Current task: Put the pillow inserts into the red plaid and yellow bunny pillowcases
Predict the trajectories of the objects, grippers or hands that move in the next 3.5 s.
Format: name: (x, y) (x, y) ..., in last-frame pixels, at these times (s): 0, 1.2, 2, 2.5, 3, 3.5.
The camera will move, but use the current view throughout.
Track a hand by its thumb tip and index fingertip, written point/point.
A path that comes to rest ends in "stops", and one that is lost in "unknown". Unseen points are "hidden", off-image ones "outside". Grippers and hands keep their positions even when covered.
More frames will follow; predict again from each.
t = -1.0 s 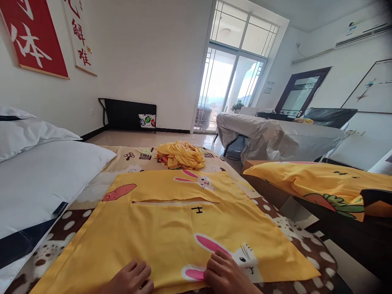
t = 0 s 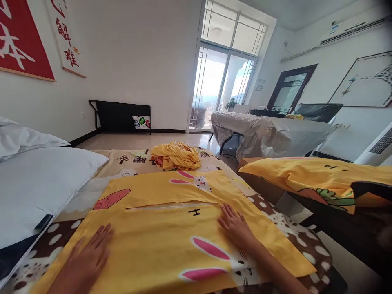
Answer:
right hand: (217, 219)/(219, 206) (261, 237)/(258, 225) (204, 178)/(205, 172) (180, 178)/(178, 176) (176, 171)/(178, 170) (170, 173)/(170, 174)

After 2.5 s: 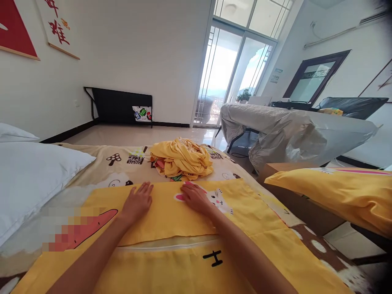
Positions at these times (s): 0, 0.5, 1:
left hand: (148, 197)/(152, 187) (175, 204)/(174, 193) (172, 204)/(172, 192)
right hand: (186, 192)/(183, 188) (181, 180)/(183, 178) (173, 184)/(173, 184)

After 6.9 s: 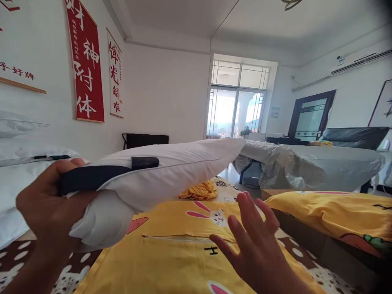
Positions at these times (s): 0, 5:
white pillow insert with navy strap: (156, 176) (210, 227)
left hand: (108, 182)/(93, 182) (144, 221)/(145, 224)
right hand: (221, 227)/(220, 215) (179, 218)/(158, 201)

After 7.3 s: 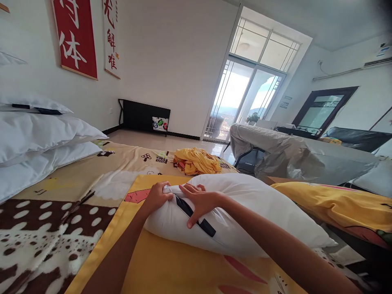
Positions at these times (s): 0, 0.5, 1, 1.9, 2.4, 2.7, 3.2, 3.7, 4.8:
white pillow insert with navy strap: (233, 212) (229, 213) (233, 213) (232, 210) (227, 205) (232, 205) (231, 208) (231, 209) (230, 211)
left hand: (170, 196)/(170, 193) (169, 199)/(171, 199) (195, 225)/(202, 195) (192, 220)/(182, 199) (193, 214)/(189, 207) (190, 227)/(188, 202) (182, 213)/(173, 206) (170, 226)/(169, 197) (165, 202)/(168, 200)
right hand: (188, 230)/(177, 186) (190, 221)/(180, 196) (188, 207)/(188, 206) (198, 237)/(191, 188) (193, 218)/(185, 197) (194, 220)/(191, 205) (187, 214)/(182, 202) (188, 210)/(181, 205) (186, 212)/(163, 207)

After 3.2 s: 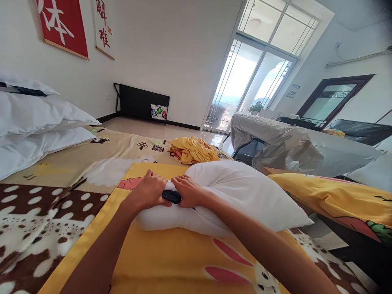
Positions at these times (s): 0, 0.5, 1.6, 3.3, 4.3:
yellow bunny pillowcase: (171, 252) (171, 252) (171, 252) hidden (148, 227)
white pillow insert with navy strap: (224, 196) (223, 197) (222, 200) (270, 183) (228, 196)
left hand: (173, 201)/(164, 193) (159, 212)/(161, 184) (156, 189)/(160, 187) unknown
right hand: (179, 201)/(174, 190) (180, 197)/(173, 193) (177, 199)/(153, 194) (213, 162)/(185, 165) (200, 192)/(179, 195)

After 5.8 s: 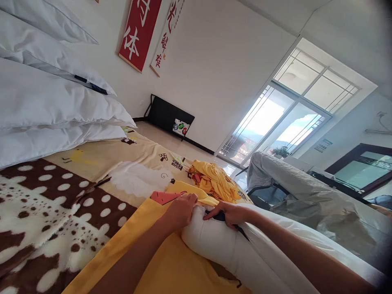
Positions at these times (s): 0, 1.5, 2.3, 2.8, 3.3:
yellow bunny pillowcase: (162, 265) (183, 279) (186, 279) (187, 253) (172, 254)
white pillow insert with navy strap: (260, 249) (304, 278) (320, 293) outside (304, 293)
left hand: (190, 209)/(196, 206) (203, 255)/(199, 261) (213, 247)/(212, 250) (230, 291)/(223, 288) (233, 280)/(234, 282)
right hand: (229, 226)/(205, 220) (231, 270)/(205, 227) (239, 293)/(228, 254) (253, 254)/(231, 231) outside/(220, 290)

